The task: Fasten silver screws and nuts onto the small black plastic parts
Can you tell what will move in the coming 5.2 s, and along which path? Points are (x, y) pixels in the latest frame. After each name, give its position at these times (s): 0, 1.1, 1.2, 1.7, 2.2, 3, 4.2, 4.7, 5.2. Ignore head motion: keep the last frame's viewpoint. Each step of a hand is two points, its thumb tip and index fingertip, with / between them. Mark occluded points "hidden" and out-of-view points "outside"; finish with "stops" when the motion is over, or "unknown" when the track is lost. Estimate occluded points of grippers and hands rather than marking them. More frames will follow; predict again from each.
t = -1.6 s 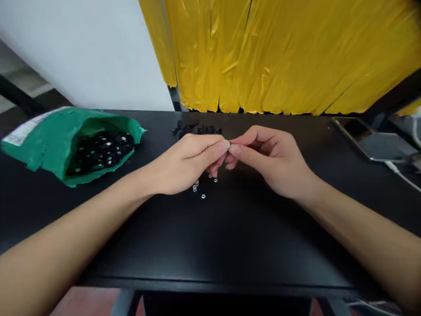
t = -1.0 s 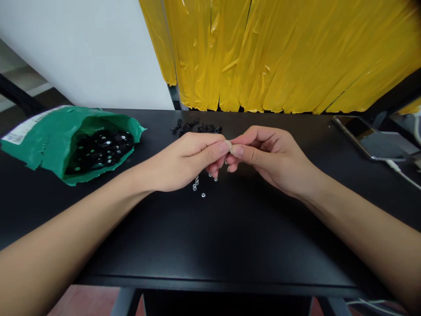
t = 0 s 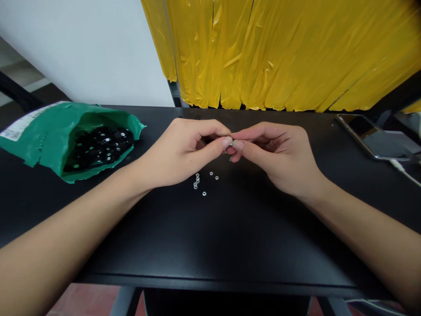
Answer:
black plastic lever part: (220, 139) (224, 143) (224, 143) (226, 141) (224, 141) (221, 135) (210, 118) (222, 135) (232, 150)
left hand: (235, 144)/(236, 150) (233, 150)/(230, 148) (233, 150)/(230, 147) (232, 148)/(234, 140) (230, 148)/(231, 145) (223, 139)/(229, 137) (210, 122)/(221, 119) (227, 153)/(243, 151) (230, 155)/(239, 166)
right hand: (230, 151)/(231, 141) (232, 152)/(235, 146) (231, 152)/(236, 145) (232, 148)/(230, 150) (230, 150)/(226, 149) (237, 151)/(223, 141) (221, 142)/(217, 145) (236, 140)/(236, 138) (233, 148)/(236, 146)

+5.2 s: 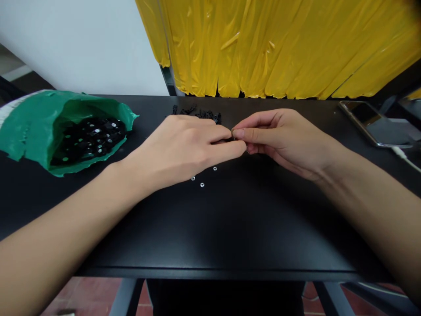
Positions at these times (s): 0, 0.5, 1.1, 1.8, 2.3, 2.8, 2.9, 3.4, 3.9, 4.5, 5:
left hand: (227, 143)/(237, 156) (227, 141)/(229, 153) (229, 140)/(228, 130) (224, 137)/(227, 130) (227, 141)/(232, 130) (225, 140)/(228, 127) (225, 140)/(227, 126) (225, 142)/(230, 130) stops
right hand: (231, 136)/(234, 134) (230, 134)/(234, 136) (235, 131)/(238, 131) (234, 129)/(235, 129) (234, 130)/(235, 134) (231, 127)/(233, 132) (233, 123)/(232, 131) (229, 127)/(231, 130) stops

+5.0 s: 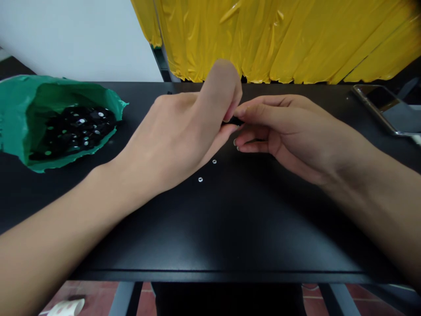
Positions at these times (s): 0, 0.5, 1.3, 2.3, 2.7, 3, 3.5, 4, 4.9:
black plastic lever part: (233, 121) (231, 119) (230, 123) (229, 101) (234, 101) (235, 105) (233, 103) (244, 98) (252, 106)
left hand: (226, 130)/(230, 114) (225, 129)/(227, 115) (227, 132)/(234, 111) (225, 112)/(235, 78) (236, 106)/(241, 74) (235, 120)/(238, 85) (236, 122)/(234, 100) (239, 101)/(235, 76) (248, 92)/(244, 112)
right hand: (231, 109)/(231, 119) (235, 106)/(231, 117) (229, 111)/(236, 119) (234, 100)/(233, 98) (236, 95)/(238, 102) (233, 94)/(237, 108) (227, 105)/(222, 103) (247, 87)/(242, 83) (258, 80)/(248, 77)

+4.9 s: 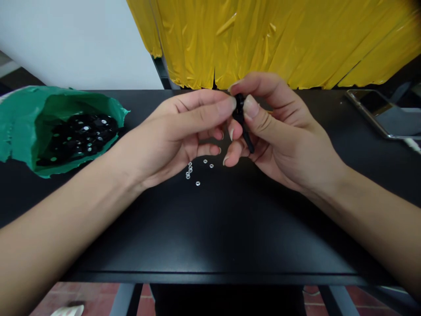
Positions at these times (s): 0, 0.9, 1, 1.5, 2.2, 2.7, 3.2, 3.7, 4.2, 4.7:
black plastic lever part: (241, 117) (240, 119) (239, 119) (237, 124) (239, 119) (241, 119) (239, 121) (240, 118) (240, 123) (239, 121)
left hand: (238, 104)/(234, 122) (235, 95)/(233, 120) (234, 95)/(231, 122) (232, 106)/(232, 124) (233, 97)/(233, 123) (235, 104)/(236, 121) (237, 101)/(234, 125) (234, 92)/(231, 124) (234, 108)/(237, 120) (234, 102)/(233, 126)
right hand: (244, 96)/(236, 93) (248, 97)/(242, 93) (246, 98)/(241, 95) (242, 105)/(238, 103) (244, 96)/(242, 96) (245, 102)/(245, 95) (243, 107)/(242, 99) (244, 105)/(246, 96) (243, 111)/(244, 101) (245, 104)/(243, 101)

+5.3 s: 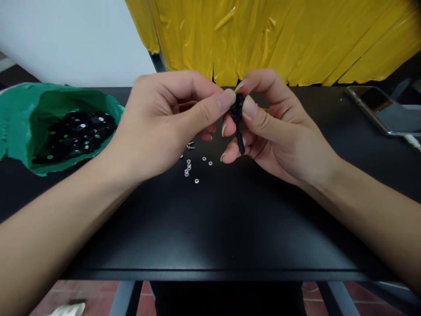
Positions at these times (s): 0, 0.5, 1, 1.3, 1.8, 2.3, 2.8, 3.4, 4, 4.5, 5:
black plastic lever part: (237, 116) (240, 115) (230, 105) (230, 106) (231, 108) (233, 105) (230, 113) (235, 99) (231, 103) (233, 99) (229, 93)
left hand: (233, 97)/(232, 119) (236, 100)/(238, 120) (227, 98)/(226, 117) (227, 101)/(223, 116) (234, 114)/(222, 110) (224, 114)/(223, 104) (234, 121)/(226, 114) (240, 95)/(227, 111) (237, 79)/(223, 118) (238, 85)/(225, 112) (234, 89)/(228, 96)
right hand: (239, 103)/(239, 95) (244, 101)/(246, 93) (224, 106)/(226, 96) (227, 118)/(218, 100) (228, 124)/(221, 100) (235, 116)/(229, 91) (237, 117)/(221, 105) (235, 108)/(226, 101) (228, 111)/(226, 117) (229, 114)/(229, 104) (232, 109)/(228, 99)

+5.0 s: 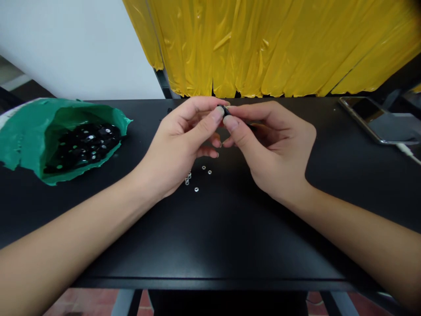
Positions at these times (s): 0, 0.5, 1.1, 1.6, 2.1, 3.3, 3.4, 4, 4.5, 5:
black plastic lever part: (225, 111) (226, 115) (228, 120) (224, 134) (226, 139) (227, 136) (227, 136) (228, 132) (232, 112) (227, 106)
left hand: (229, 108)/(224, 113) (234, 117)/(221, 129) (229, 114)/(229, 124) (225, 126)/(217, 135) (223, 139)/(225, 138) (224, 138)/(225, 133) (224, 138)/(223, 134) (226, 135)/(224, 133) (226, 118)/(225, 131) (228, 121)/(222, 126)
right hand: (228, 125)/(224, 118) (223, 128)/(230, 146) (225, 132)/(227, 144) (225, 139)/(230, 144) (227, 144)/(231, 147) (231, 140)/(233, 146) (231, 139)/(232, 145) (231, 137)/(227, 139) (218, 125)/(231, 132) (223, 121)/(232, 130)

